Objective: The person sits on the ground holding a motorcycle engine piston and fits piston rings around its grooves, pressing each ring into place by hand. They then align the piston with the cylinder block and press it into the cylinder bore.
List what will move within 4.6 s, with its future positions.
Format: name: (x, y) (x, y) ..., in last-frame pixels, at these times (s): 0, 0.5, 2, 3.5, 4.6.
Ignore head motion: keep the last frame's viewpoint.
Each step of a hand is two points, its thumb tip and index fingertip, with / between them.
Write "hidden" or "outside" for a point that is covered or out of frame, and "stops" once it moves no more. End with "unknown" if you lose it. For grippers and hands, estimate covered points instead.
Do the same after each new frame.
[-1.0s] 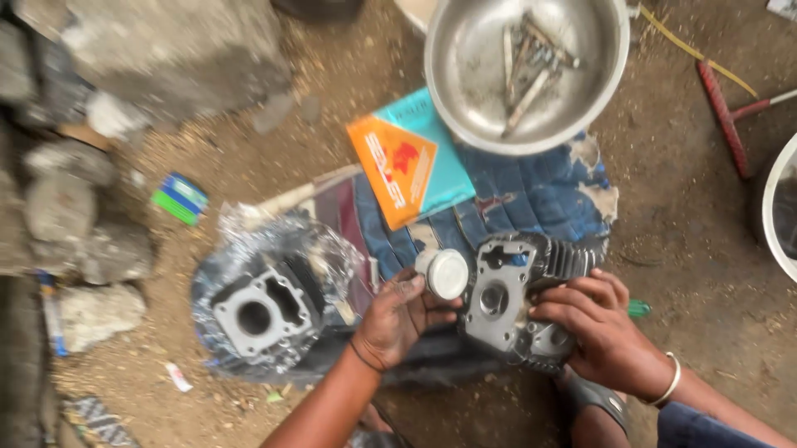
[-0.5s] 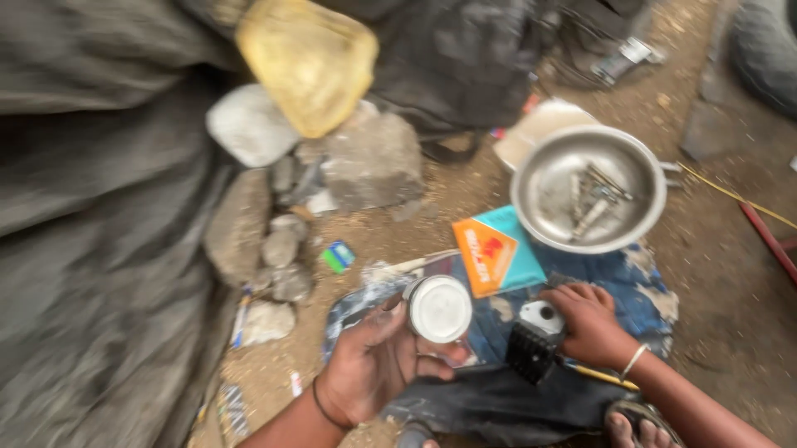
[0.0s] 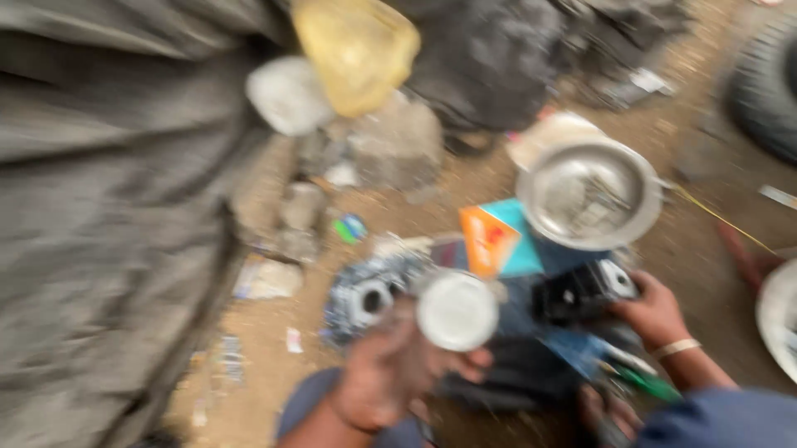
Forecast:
silver engine piston: (456, 311) hidden (369, 267) (429, 248) (495, 286)
black finned cylinder head: (583, 291) (639, 333) (581, 276) (579, 286) (550, 323)
right hand: (602, 309)/(611, 278) (703, 282)/(687, 271) (610, 291)/(616, 275) (607, 266)/(611, 276) (508, 346)/(500, 247)

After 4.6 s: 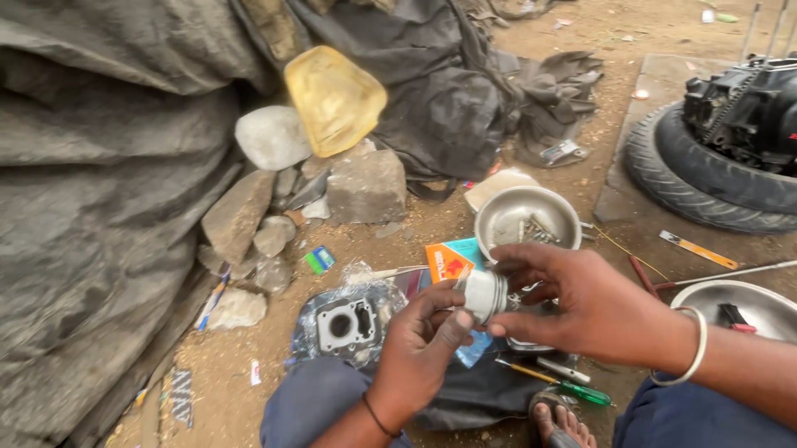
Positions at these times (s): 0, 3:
silver engine piston: (481, 296) outside
left hand: (464, 317)/(466, 301) (564, 427)/(544, 390)
right hand: (496, 340)/(484, 262) (796, 306)/(791, 230)

